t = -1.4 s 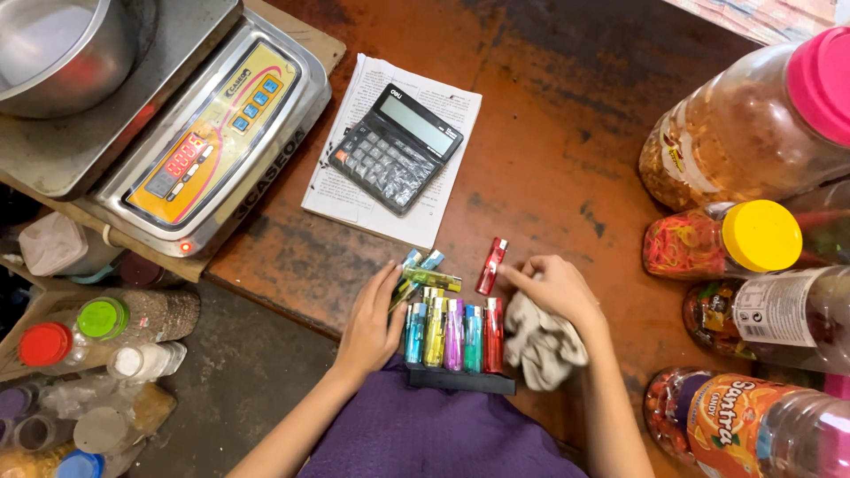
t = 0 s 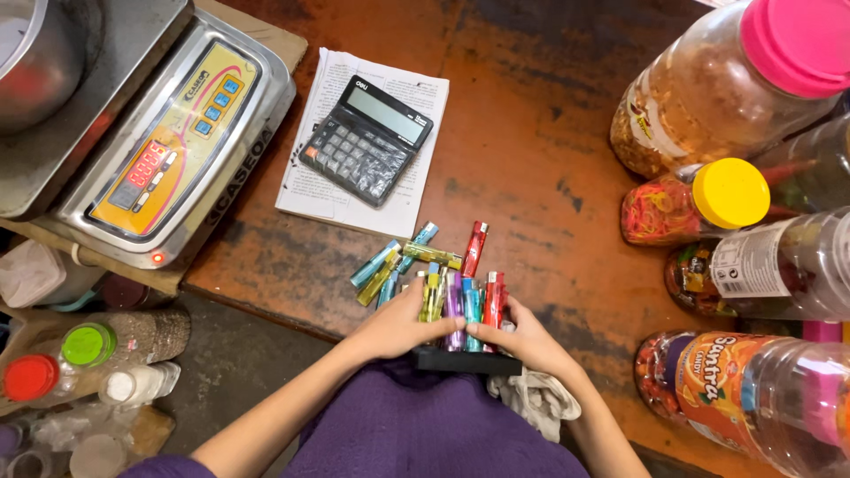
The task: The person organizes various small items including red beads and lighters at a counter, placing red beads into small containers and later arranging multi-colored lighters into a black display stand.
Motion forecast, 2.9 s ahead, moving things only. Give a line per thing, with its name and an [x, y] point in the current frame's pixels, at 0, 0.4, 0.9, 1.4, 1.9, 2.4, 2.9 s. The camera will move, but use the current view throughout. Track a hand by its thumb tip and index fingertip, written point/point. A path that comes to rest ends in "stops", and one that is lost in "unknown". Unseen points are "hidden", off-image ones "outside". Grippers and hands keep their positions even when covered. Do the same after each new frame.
black lighter display stand: [467, 362] [477, 342] [490, 313] [496, 306] [503, 309] [514, 330] [477, 340]
bunch of multi-colored lighters: [462, 309] [491, 289] [504, 264] [501, 258] [501, 262] [493, 267] [492, 264]
crumpled beige cloth: [535, 398] [543, 386] [549, 363] [553, 351] [557, 347] [569, 327] [577, 324]
left hand: [459, 328]/[438, 286] [486, 297]/[458, 254] [512, 269]/[489, 233] [506, 243]/[463, 217] [500, 298]/[479, 252] [486, 338]/[491, 316] [460, 342]/[471, 316]
right hand: [472, 329]/[480, 297] [493, 305]/[496, 280] [504, 282]/[506, 267] [499, 266]/[507, 260] [501, 264]/[512, 268] [516, 258]/[516, 257] [524, 265]/[565, 251]

